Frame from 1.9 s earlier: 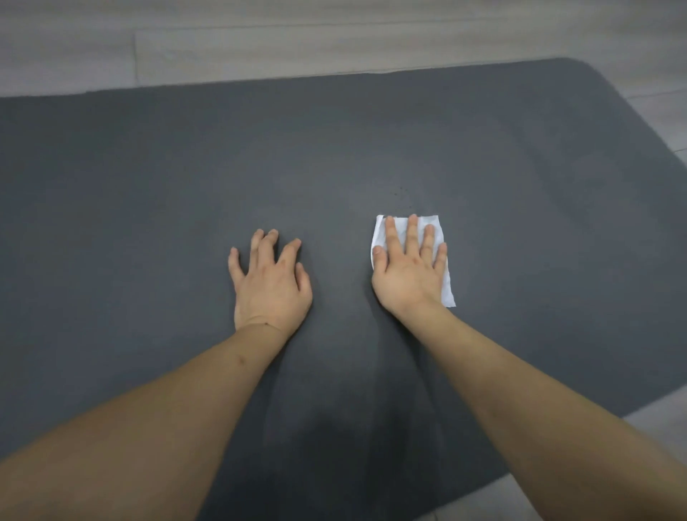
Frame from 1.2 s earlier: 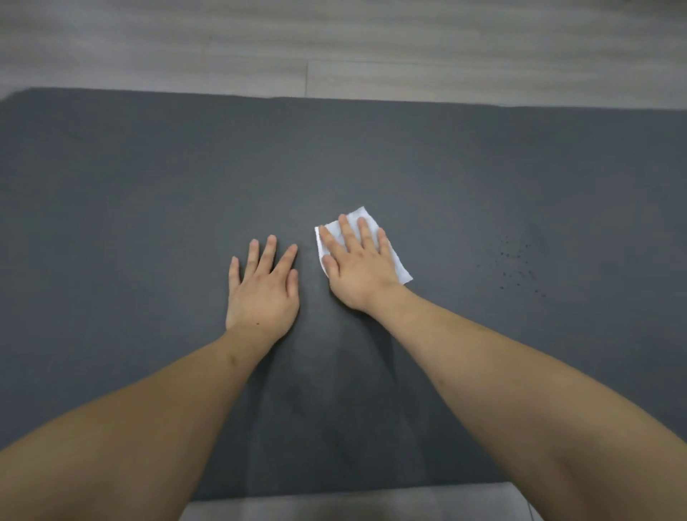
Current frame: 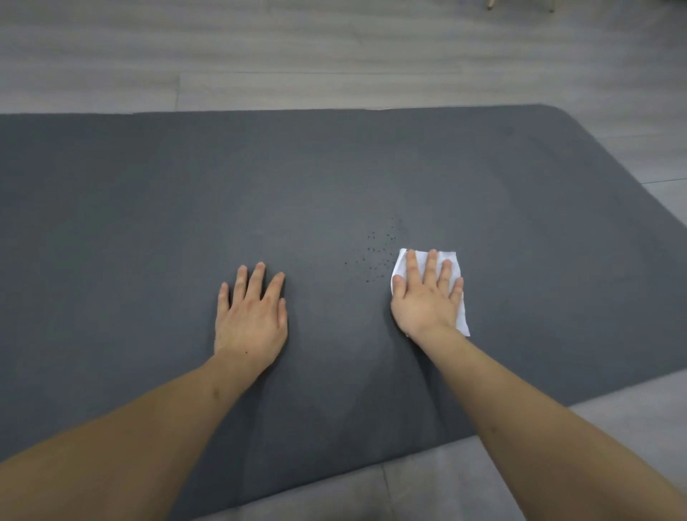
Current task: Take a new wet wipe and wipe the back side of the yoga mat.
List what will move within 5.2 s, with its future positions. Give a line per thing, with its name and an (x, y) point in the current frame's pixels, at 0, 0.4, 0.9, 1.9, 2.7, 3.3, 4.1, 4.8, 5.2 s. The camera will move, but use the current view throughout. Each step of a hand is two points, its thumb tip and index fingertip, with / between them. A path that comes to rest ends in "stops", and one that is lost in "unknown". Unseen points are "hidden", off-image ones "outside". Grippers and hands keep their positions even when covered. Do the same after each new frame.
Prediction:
white wet wipe: (429, 290) (290, 290) (237, 324) (360, 322) (320, 334) (447, 325) (171, 410) (217, 419) (304, 398)
left hand: (280, 298)/(277, 272) (150, 344)/(144, 308) (140, 348)/(122, 318) (214, 358)/(212, 320) (223, 358)/(214, 320) (326, 338)/(321, 303) (100, 452)/(95, 405) (120, 449)/(119, 401) (152, 423)/(151, 381)
right hand: (404, 276)/(415, 251) (257, 287)/(266, 255) (205, 338)/(193, 304) (331, 314)/(334, 281) (300, 343)/(293, 307) (433, 327)/(438, 296) (160, 441)/(152, 391) (204, 467)/(211, 408) (302, 410)/(289, 372)

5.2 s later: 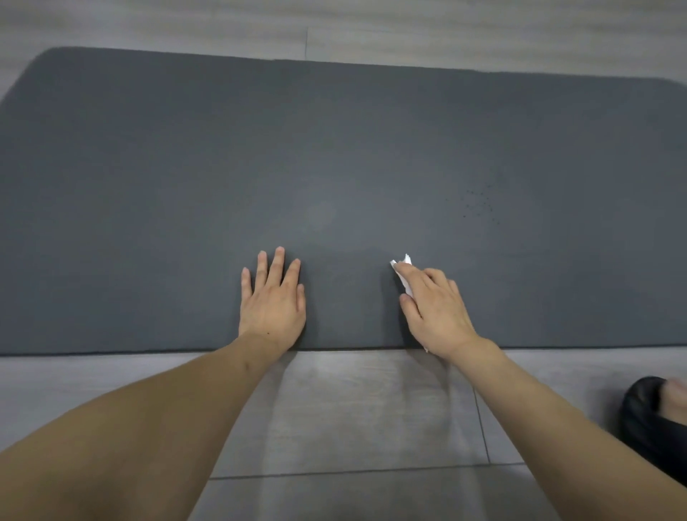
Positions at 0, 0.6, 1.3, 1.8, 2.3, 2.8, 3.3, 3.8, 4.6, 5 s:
white wet wipe: (409, 287) (424, 304) (429, 266) (432, 267) (439, 267) (472, 302) (474, 301) (472, 192) (422, 82) (433, 143)
left hand: (298, 281)/(294, 257) (377, 276)/(378, 265) (425, 250)/(421, 260) (418, 261)/(422, 268) (404, 237)/(396, 255) (446, 273)/(431, 277) (407, 248)/(408, 243) (388, 148)/(384, 136) (365, 129)/(360, 120) (364, 137)/(362, 124)
right hand: (407, 295)/(398, 266) (438, 290)/(428, 275) (446, 244)/(440, 247) (443, 249)/(442, 252) (472, 242)/(477, 255) (505, 282)/(522, 277) (450, 289)/(457, 261) (454, 180)/(461, 161) (407, 75)/(407, 65) (415, 135)/(418, 120)

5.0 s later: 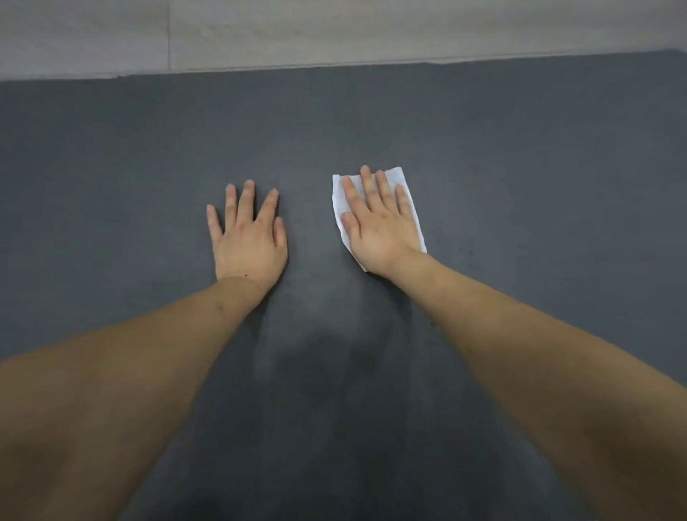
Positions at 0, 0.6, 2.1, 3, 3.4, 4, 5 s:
white wet wipe: (378, 217) (428, 488) (295, 98) (344, 427) outside (248, 495) (184, 148)
left hand: (275, 221)/(270, 193) (268, 390)/(262, 343) (186, 189)/(174, 161) (204, 368)/(180, 330) (179, 427)/(163, 377) (130, 439)/(128, 391) (55, 149)/(47, 121)
right hand: (351, 211)/(354, 177) (396, 472)/(408, 421) (265, 93)/(268, 68) (308, 436)/(301, 387) outside (221, 516)/(186, 486) (142, 140)/(145, 108)

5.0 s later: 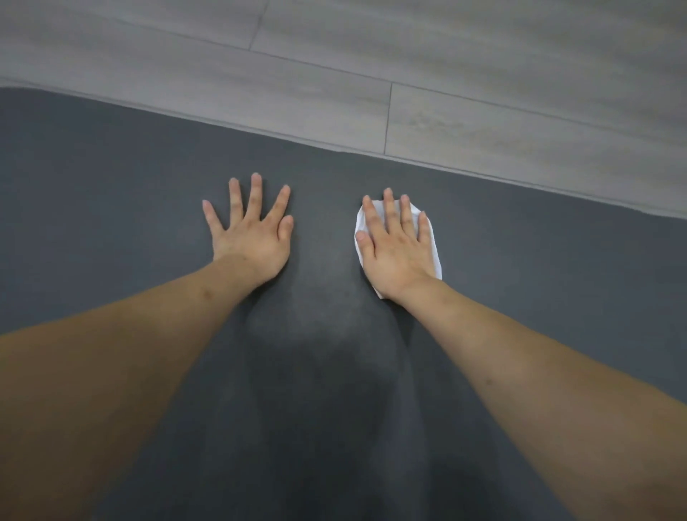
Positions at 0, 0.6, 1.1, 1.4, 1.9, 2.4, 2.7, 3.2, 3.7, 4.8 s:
white wet wipe: (398, 246) (350, 183) (351, 185) (350, 185) (350, 185) (314, 208) (314, 216) (190, 160) (260, 168) (303, 194)
left hand: (286, 216)/(284, 186) (237, 173)/(232, 146) (237, 177)/(234, 150) (237, 180)/(234, 152) (237, 180)/(235, 153) (237, 176)/(234, 148) (147, 195)/(156, 169) (79, 190)/(74, 157) (82, 195)/(80, 164) (79, 192)/(85, 169)
right hand: (367, 230)/(372, 197) (319, 182)/(320, 155) (323, 192)/(329, 161) (322, 192)/(328, 161) (322, 192)/(328, 161) (292, 191)/(314, 167) (293, 211)/(305, 185) (160, 151)/(175, 123) (234, 159)/(252, 132) (282, 183)/(305, 162)

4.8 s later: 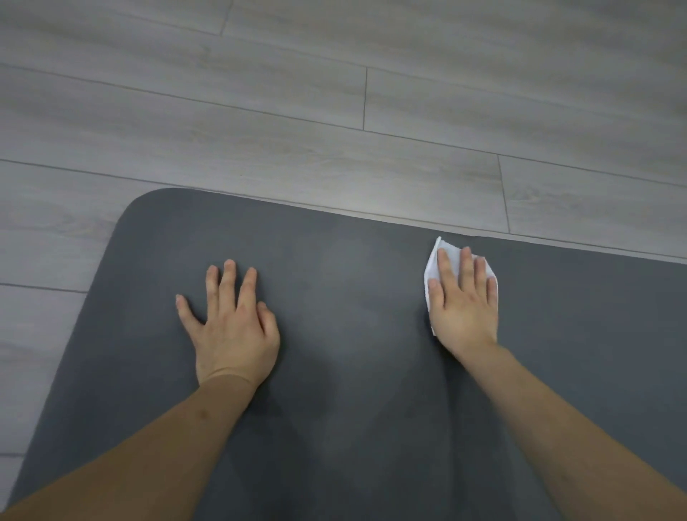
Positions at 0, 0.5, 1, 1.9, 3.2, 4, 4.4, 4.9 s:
white wet wipe: (459, 287) (411, 364) (271, 269) (451, 284) (448, 340) (449, 377) (484, 393) (440, 396)
left hand: (258, 305)/(248, 273) (215, 362)/(202, 323) (203, 370)/(197, 329) (234, 382)/(228, 339) (235, 381)/(230, 339) (236, 412)/(223, 368) (328, 446)/(269, 391) (333, 452)/(274, 392)
right hand: (442, 278)/(452, 251) (387, 363)/(390, 320) (244, 278)/(246, 244) (426, 278)/(439, 251) (429, 342)/(435, 305) (439, 387)/(441, 346) (480, 414)/(483, 377) (430, 412)/(431, 397)

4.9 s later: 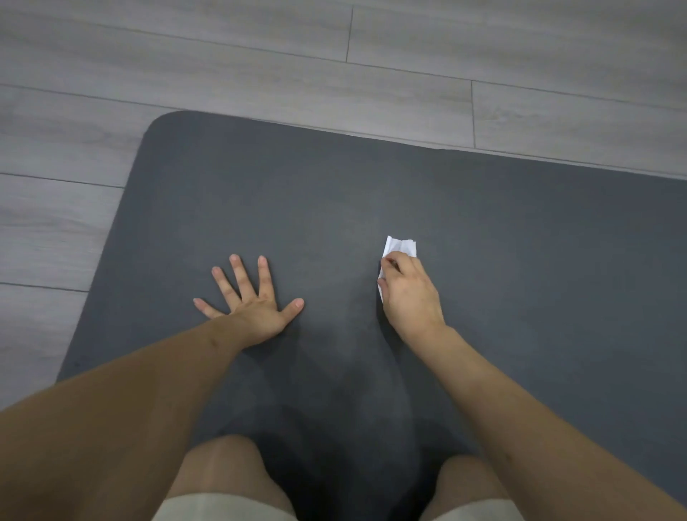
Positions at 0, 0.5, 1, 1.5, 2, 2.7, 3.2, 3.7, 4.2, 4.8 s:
white wet wipe: (397, 269) (398, 275) (397, 278) (392, 285) (390, 280) (412, 287) (416, 272) (398, 256) (390, 264) (398, 274)
left hand: (307, 299)/(264, 261) (307, 299)/(264, 260) (301, 294)/(259, 258) (396, 294)/(393, 297) (361, 276)/(371, 277) (376, 258)/(395, 282) (375, 247)/(373, 272) (388, 263)/(382, 279) (379, 262)/(375, 282) (370, 255)/(371, 269)
right hand: (388, 281)/(390, 270) (396, 281)/(395, 260) (404, 271)/(400, 275) (402, 279)/(402, 286) (421, 276)/(410, 293) (446, 270)/(429, 287) (468, 253)/(461, 278) (418, 246)/(416, 237) (427, 235)/(423, 222) (427, 261)/(434, 251)

